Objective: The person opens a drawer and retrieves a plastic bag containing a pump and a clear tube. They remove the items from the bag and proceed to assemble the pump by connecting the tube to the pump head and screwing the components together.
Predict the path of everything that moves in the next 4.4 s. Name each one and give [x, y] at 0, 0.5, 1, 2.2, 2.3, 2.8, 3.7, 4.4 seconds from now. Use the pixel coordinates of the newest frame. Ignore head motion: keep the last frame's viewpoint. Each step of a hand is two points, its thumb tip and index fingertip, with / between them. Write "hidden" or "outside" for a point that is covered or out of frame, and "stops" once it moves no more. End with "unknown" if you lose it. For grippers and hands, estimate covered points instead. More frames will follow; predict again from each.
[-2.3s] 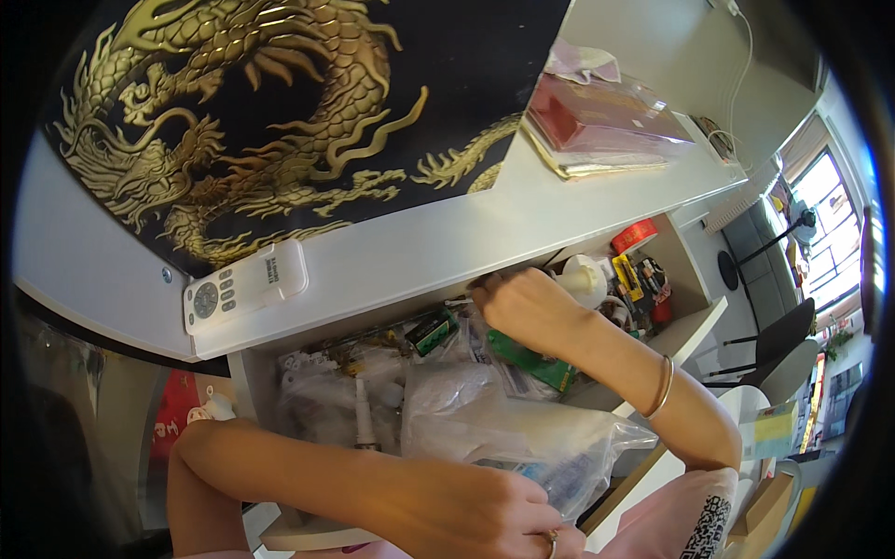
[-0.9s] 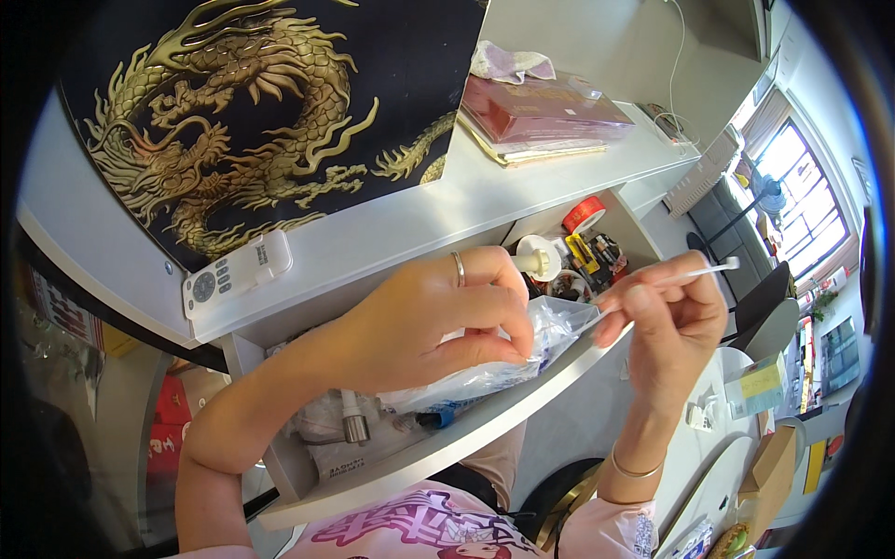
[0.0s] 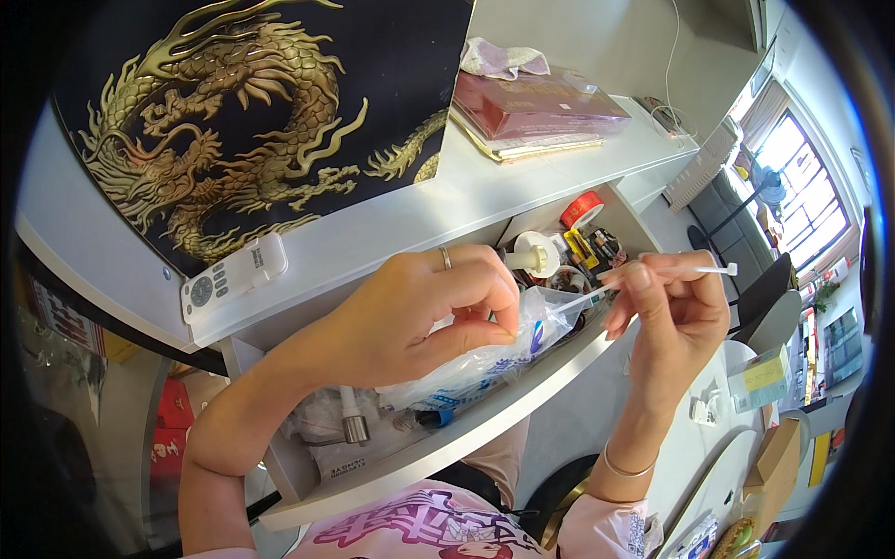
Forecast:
clear plastic bag with blue print: [482, 356] [468, 363] [468, 362] [506, 367] [626, 302] [754, 434] [686, 479] [686, 479]
white zip tie: [650, 279] [560, 284] hidden hidden hidden hidden hidden hidden
white packet with barcode label: hidden hidden hidden hidden [416, 315] [416, 315] [440, 323] [594, 299]
left hand: [503, 333]/[498, 324] [508, 336]/[503, 311] [500, 326]/[501, 309] [496, 343]/[489, 308] [459, 252]/[459, 209] [431, 301]/[456, 253] [461, 298]/[481, 269] [537, 256]/[506, 196]
right hand: [641, 271]/[654, 260] [543, 312]/[555, 280] [552, 311]/[547, 300] [586, 367]/[587, 343] [745, 324]/[742, 313] [795, 457]/[794, 454] [733, 421]/[734, 409] [604, 328]/[600, 301]

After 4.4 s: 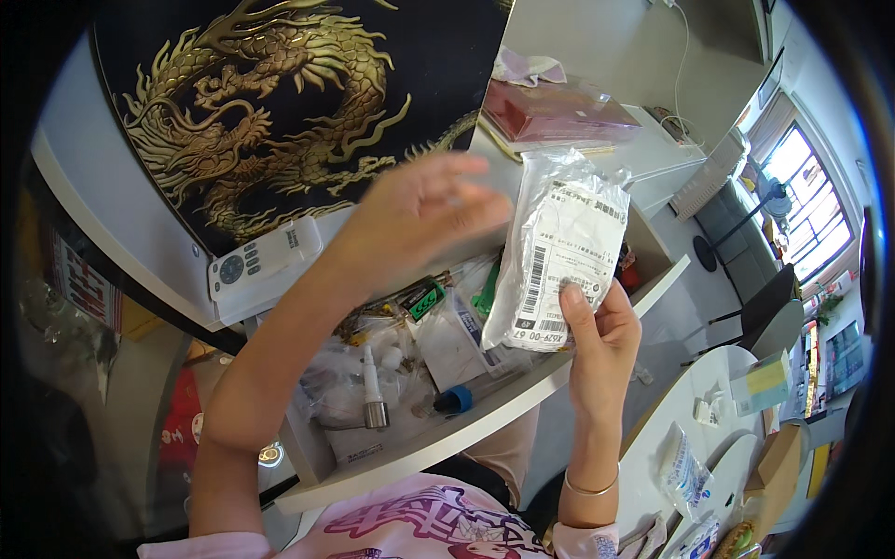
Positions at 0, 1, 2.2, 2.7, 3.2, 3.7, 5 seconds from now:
white packet with barcode label: [559, 254] [700, 475] [666, 524] stops
pump head with metal spout: [373, 397] [373, 397] [373, 397] [393, 408] [528, 302] [604, 247] [618, 246]
cream pump base with metal collar: [504, 238] [504, 238] [504, 238] [504, 238] [504, 238] [504, 238] [549, 224]
left hand: [502, 211]/[483, 169] [448, 296]/[437, 287] [446, 280]/[437, 281] [473, 250]/[472, 247] [471, 213]/[471, 208] [476, 265]/[474, 255] [547, 237]/[554, 216]
right hand: [576, 290]/[574, 269] [714, 476]/[715, 478] [684, 411]/[686, 401] [400, 402]/[373, 390] [534, 338]/[518, 293] [613, 248]/[613, 236] [640, 259]/[630, 232]

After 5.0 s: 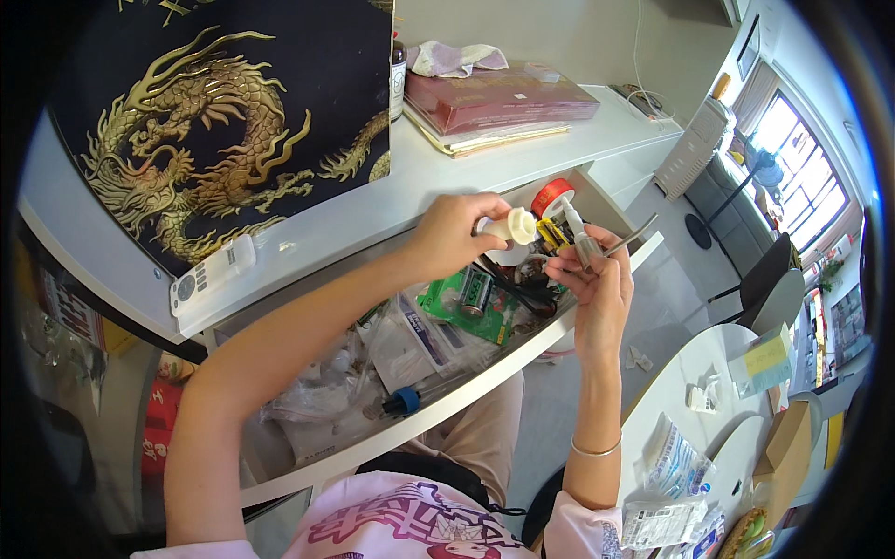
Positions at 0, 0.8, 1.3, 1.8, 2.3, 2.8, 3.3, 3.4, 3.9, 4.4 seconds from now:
pump head with metal spout: [585, 243] [566, 312] [566, 317] [642, 373] [616, 404] [599, 386] [594, 374] [603, 374] [610, 376] [631, 383]
cream pump base with metal collar: [506, 228] [542, 352] [546, 391] [533, 320] [531, 346] [530, 345] [531, 347] [534, 339] [548, 360] [574, 360]
left hand: [506, 241]/[513, 219] [536, 382]/[564, 301] [536, 405]/[574, 363] [500, 292]/[530, 276] [504, 333]/[525, 299] [502, 366]/[525, 298] [509, 381]/[533, 313] [518, 374]/[540, 304] [529, 394]/[554, 334] [548, 402]/[574, 333]
right hand: [605, 256]/[592, 228] [594, 340]/[588, 309] [596, 351]/[586, 312] [701, 362]/[668, 364] [656, 397]/[633, 390] [642, 364]/[605, 364] [628, 355]/[603, 344] [606, 364]/[600, 337] [602, 377]/[600, 343] [618, 384]/[630, 336]

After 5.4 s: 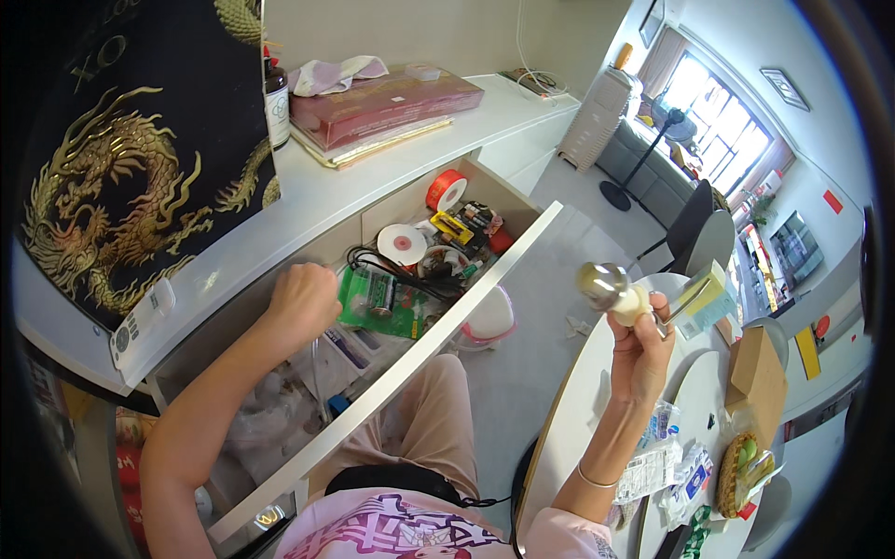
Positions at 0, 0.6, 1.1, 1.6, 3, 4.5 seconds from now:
pump head with metal spout: [654, 321] [634, 332] [652, 331] [677, 328] [539, 371] [559, 318]
cream pump base with metal collar: [614, 292] [566, 298] [591, 295] [635, 280] [456, 372] [568, 366]
clear flexible tube: [316, 370] [342, 193] [313, 101] [357, 66] [318, 150] [177, 181]
left hand: [329, 298]/[323, 288] [265, 221]/[270, 211] [185, 171]/[196, 147] unknown
right hand: [646, 314]/[651, 294] [593, 326]/[630, 299] [618, 322]/[655, 297] [666, 310]/[680, 295] [498, 398]/[539, 345] [587, 346]/[560, 324]

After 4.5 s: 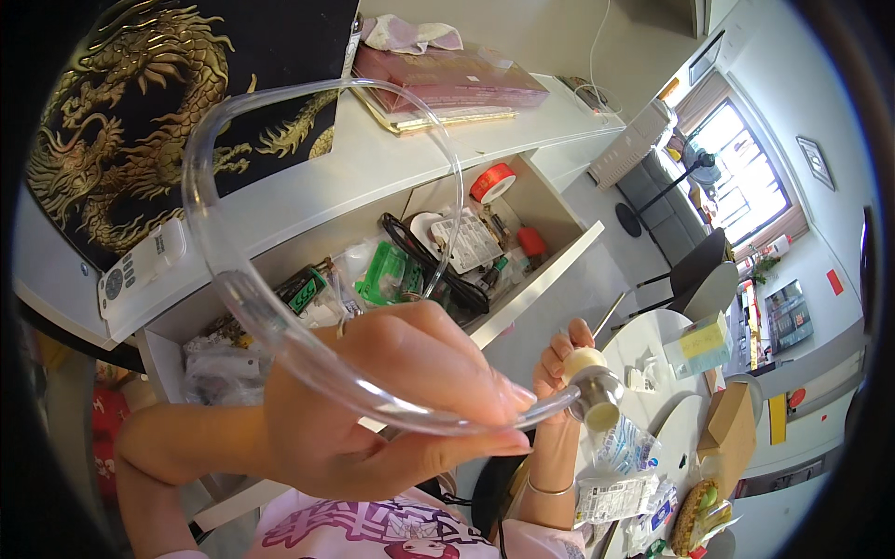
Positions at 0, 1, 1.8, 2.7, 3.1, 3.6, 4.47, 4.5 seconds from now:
pump head with metal spout: [594, 340] [581, 345] [610, 382] [581, 423] [616, 405] [605, 392] [611, 381] [614, 384]
cream pump base with metal collar: [593, 387] [553, 380] [534, 348] [504, 370] [489, 337] [501, 379] [488, 356] [485, 354]
clear flexible tube: [259, 98] [263, 125] [277, 107] [308, 101] [312, 96] [311, 100] [325, 96] [326, 95]
left hand: [496, 434]/[483, 396] [500, 443]/[523, 425] [475, 335]/[485, 309] [451, 311]/[486, 327] [439, 287]/[472, 296] [471, 362]/[491, 344] [437, 322]/[480, 311] [432, 318]/[477, 308]
right hand: [616, 373]/[592, 345] [594, 370]/[580, 343] [560, 396]/[608, 354] [544, 427]/[574, 391] [592, 418]/[613, 382] [583, 395]/[603, 365] [613, 377]/[608, 363] [619, 382]/[615, 368]

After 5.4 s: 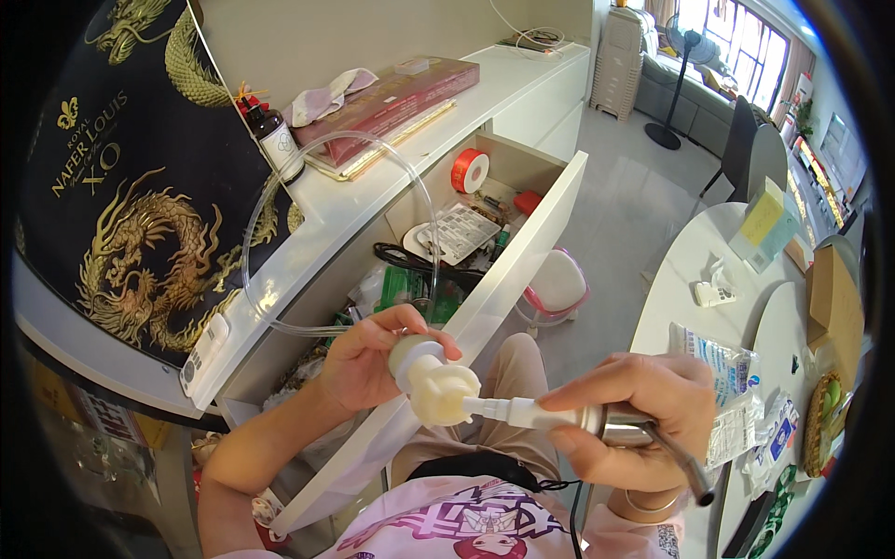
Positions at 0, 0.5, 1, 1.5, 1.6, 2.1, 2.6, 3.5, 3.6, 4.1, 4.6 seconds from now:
pump head with metal spout: [580, 421] [556, 399] [569, 368] [622, 316] [624, 308] [595, 317] [606, 288] [617, 290] [617, 289] [639, 287] hidden
cream pump base with metal collar: [431, 377] [463, 365] [467, 340] [538, 322] [550, 316] [541, 355] [609, 376] [617, 382] [620, 385] [637, 378] [596, 343]
clear flexible tube: [291, 161] [279, 171] [263, 183] [247, 200] [233, 207] [489, 96] [504, 199] [501, 203] [496, 208] [503, 203] [507, 194]
left hand: [390, 332]/[418, 324] [404, 333]/[450, 314] [407, 318]/[439, 294] [410, 306]/[446, 290] [379, 293]/[422, 290] [520, 409]/[509, 312] [562, 405]/[538, 330] [571, 410]/[548, 341] [570, 413]/[547, 343] [569, 409]/[553, 341] [557, 383]/[542, 309]
right hand: [565, 429]/[572, 393] [514, 420]/[542, 362] [517, 396]/[540, 326] [587, 348]/[590, 293] [603, 341]/[600, 285] [611, 349]/[576, 306] [597, 289]/[585, 319] [629, 280]/[602, 314] [630, 284]/[604, 314] [643, 281]/[625, 318] [636, 275]/[617, 295]

